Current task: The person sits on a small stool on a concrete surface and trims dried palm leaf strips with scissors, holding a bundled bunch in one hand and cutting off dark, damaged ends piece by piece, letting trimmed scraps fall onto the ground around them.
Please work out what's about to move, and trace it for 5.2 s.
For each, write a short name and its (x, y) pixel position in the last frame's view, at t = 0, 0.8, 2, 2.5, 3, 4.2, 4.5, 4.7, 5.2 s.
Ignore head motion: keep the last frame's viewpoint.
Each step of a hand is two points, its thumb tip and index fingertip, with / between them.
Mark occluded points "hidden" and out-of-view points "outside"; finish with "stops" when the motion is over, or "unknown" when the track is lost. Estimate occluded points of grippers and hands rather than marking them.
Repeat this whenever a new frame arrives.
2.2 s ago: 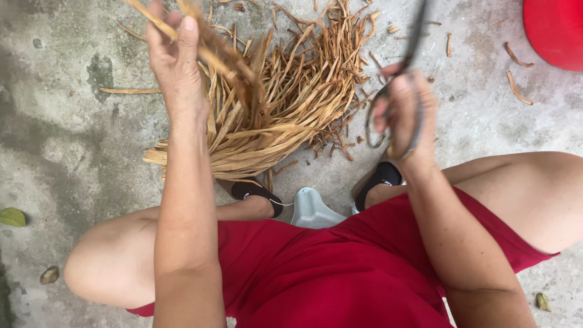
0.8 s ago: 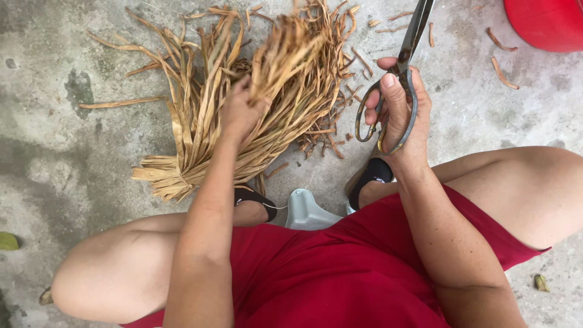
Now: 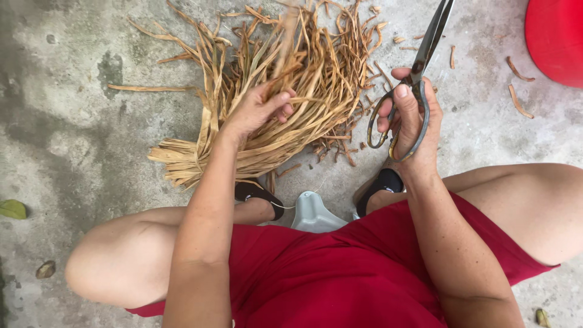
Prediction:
metal scissors: (414, 78) (312, 123) (330, 120) (323, 117) (319, 124) (345, 110) (328, 122) (327, 122) (338, 116)
bundle of dried palm leaf strips: (264, 114) (261, 120) (262, 115) (261, 117) (264, 119) (263, 119) (264, 121) (264, 123) (263, 128)
left hand: (292, 96)/(298, 91) (292, 99)/(294, 79) (271, 76)/(280, 72) (276, 78)/(286, 80) (276, 76)/(285, 75) (281, 87)/(286, 84) (280, 79)/(291, 80) (284, 82)/(297, 87) (294, 89)/(303, 91)
right hand: (400, 85)/(395, 75) (304, 153)/(318, 117) (315, 140)/(323, 115) (309, 142)/(324, 112) (307, 144)/(318, 116) (331, 125)/(330, 115) (317, 142)/(320, 122) (315, 143)/(319, 123) (321, 136)/(326, 117)

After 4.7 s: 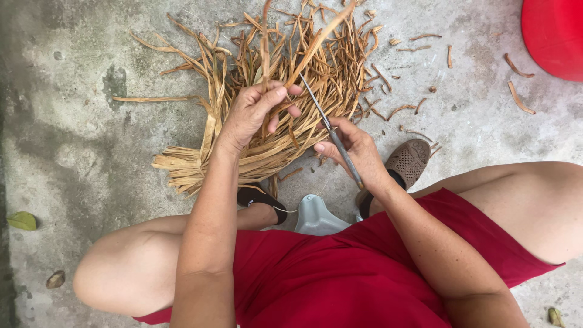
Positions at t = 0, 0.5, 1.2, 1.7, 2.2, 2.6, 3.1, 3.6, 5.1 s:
metal scissors: (328, 127) (339, 121) (362, 108) (368, 101) (395, 89) (419, 84) (409, 89) (270, 165) (316, 162)
bundle of dried palm leaf strips: (266, 129) (265, 135) (267, 135) (265, 138) (266, 122) (256, 114) (220, 100) (75, 123) (102, 134)
pile of brown leaf scraps: hidden hidden hidden hidden (338, 144) (338, 144) (338, 144) (338, 144) (336, 23)
left hand: (284, 89)/(297, 93) (294, 95)/(304, 97) (295, 103)/(304, 101) (287, 104)/(298, 105) (271, 76)/(241, 50) (305, 162)/(295, 107) (220, 110)/(217, 87) (258, 206)/(262, 196) (273, 215)/(274, 213)
right hand: (317, 148)/(320, 128) (322, 141)/(327, 121) (340, 128)/(347, 111) (349, 114)/(351, 102) (383, 98)/(378, 94) (408, 91)/(399, 87) (395, 89)/(388, 87) (262, 173)/(259, 152) (309, 158)/(304, 155)

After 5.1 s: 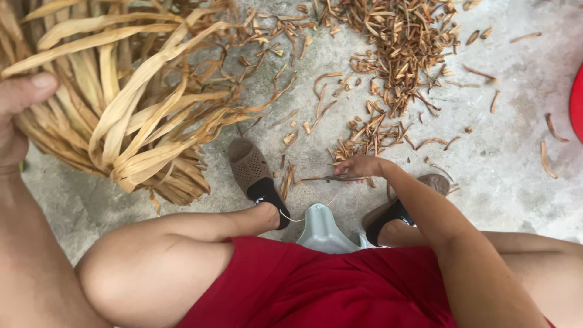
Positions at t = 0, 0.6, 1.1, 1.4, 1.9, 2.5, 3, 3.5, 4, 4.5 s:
metal scissors: (333, 178) (388, 115) (386, 131) (393, 126) (391, 124) (401, 133) (404, 130) (399, 127) (351, 152) (303, 160)
bundle of dried palm leaf strips: (114, 96) (133, 107) (203, 97) (210, 97) (211, 101) (206, 100) (208, 97) (206, 108) (201, 106) (196, 107)
pile of brown leaf scraps: (401, 46) (410, 75) stops
left hand: (275, 220)/(276, 217) (194, 131)/(186, 100) (257, 136)/(252, 106) (269, 164)/(252, 130) (229, 162)/(231, 150) (296, 155)/(291, 97) (263, 171)/(265, 151) (283, 180)/(277, 164) (257, 114)/(265, 111) (255, 118)/(263, 109)
right hand: (327, 173)/(321, 166) (377, 91)/(381, 76) (379, 118)/(381, 112) (390, 132)/(394, 115) (392, 149)/(396, 128) (398, 156)/(402, 134) (399, 152)/(404, 132) (396, 149)/(401, 126) (336, 176)/(341, 143) (298, 192)/(305, 154)

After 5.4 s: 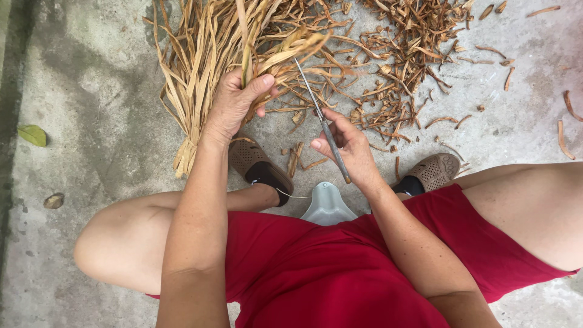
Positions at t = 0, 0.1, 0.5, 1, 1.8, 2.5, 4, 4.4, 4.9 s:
metal scissors: (322, 119) (322, 119) (322, 119) (321, 111) (322, 109) (326, 111) (318, 122) (380, 89) (359, 109)
bundle of dried palm leaf strips: (208, 68) (208, 69) (207, 69) (210, 72) (212, 69) (211, 71) (211, 67) (213, 63) (213, 41)
left hand: (268, 78)/(272, 77) (270, 77)/(274, 79) (271, 69)/(276, 78) (276, 71)/(280, 79) (285, 73)/(288, 74) (292, 85)/(291, 81) (270, 80)/(283, 72) (295, 102)/(296, 75) (281, 36)/(286, 40)
right hand: (312, 145)/(321, 112) (313, 145)/(323, 112) (312, 146)/(323, 113) (313, 145)/(328, 110) (315, 144)/(328, 106) (318, 146)/(334, 107) (314, 145)/(321, 113) (365, 104)/(366, 89) (337, 135)/(352, 99)

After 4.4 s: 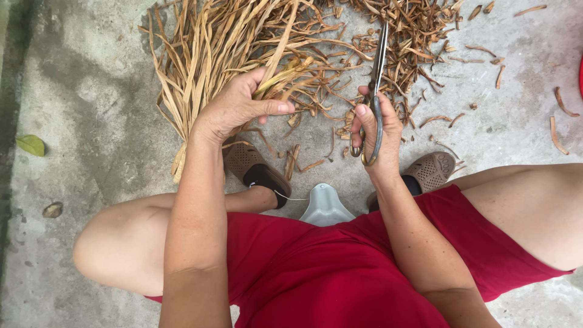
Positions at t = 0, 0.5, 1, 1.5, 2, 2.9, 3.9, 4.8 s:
metal scissors: (373, 91) (352, 111) (337, 110) (339, 109) (344, 108) (356, 111) (338, 122) (333, 125)
bundle of dried palm leaf strips: (208, 68) (207, 47) (201, 44) (209, 44) (209, 45) (215, 45) (213, 41) (212, 38)
left hand: (289, 105)/(290, 79) (273, 41)/(278, 45) (249, 31)/(257, 40) (275, 57)/(281, 60) (286, 67)/(293, 68) (300, 82)/(306, 85) (279, 78)/(290, 64) (258, 69)/(270, 55)
right hand: (358, 106)/(359, 91) (331, 137)/(345, 101) (319, 140)/(331, 106) (325, 138)/(332, 106) (326, 140)/(338, 105) (336, 138)/(347, 110) (330, 147)/(329, 125) (328, 144)/(317, 132)

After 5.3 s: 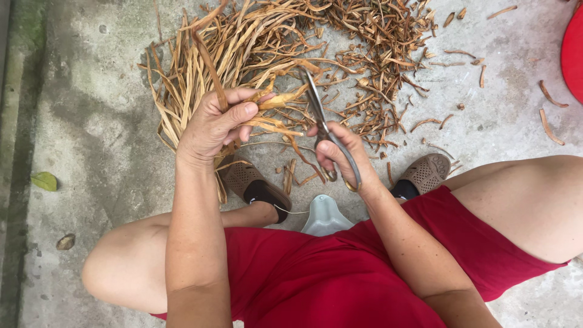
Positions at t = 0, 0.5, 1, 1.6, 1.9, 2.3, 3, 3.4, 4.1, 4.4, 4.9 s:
metal scissors: (322, 128) (356, 116) (324, 139) (354, 116) (338, 125) (404, 102) (370, 115) (384, 114) (332, 130) (303, 148) (296, 199)
bundle of dried palm leaf strips: (202, 73) (203, 71) (207, 73) (207, 79) (209, 87) (209, 84) (205, 68) (212, 84) (206, 114) (205, 117) (197, 110)
left hand: (255, 107)/(266, 96) (259, 108)/(269, 96) (269, 115)/(284, 107) (281, 110)/(295, 109) (304, 129)/(315, 126) (294, 113)/(305, 92) (277, 71)/(280, 46) (302, 98)/(311, 74) (333, 167)/(329, 141) (273, 148)/(263, 150) (239, 110)/(221, 97)
right hand: (318, 144)/(310, 136) (350, 125)/(344, 118) (326, 161)/(314, 143) (338, 141)/(339, 122) (323, 160)/(332, 121) (385, 116)/(383, 102) (351, 135)/(357, 112) (370, 128)/(369, 116) (317, 129)/(326, 108) (296, 159)/(299, 131) (294, 208)/(283, 192)

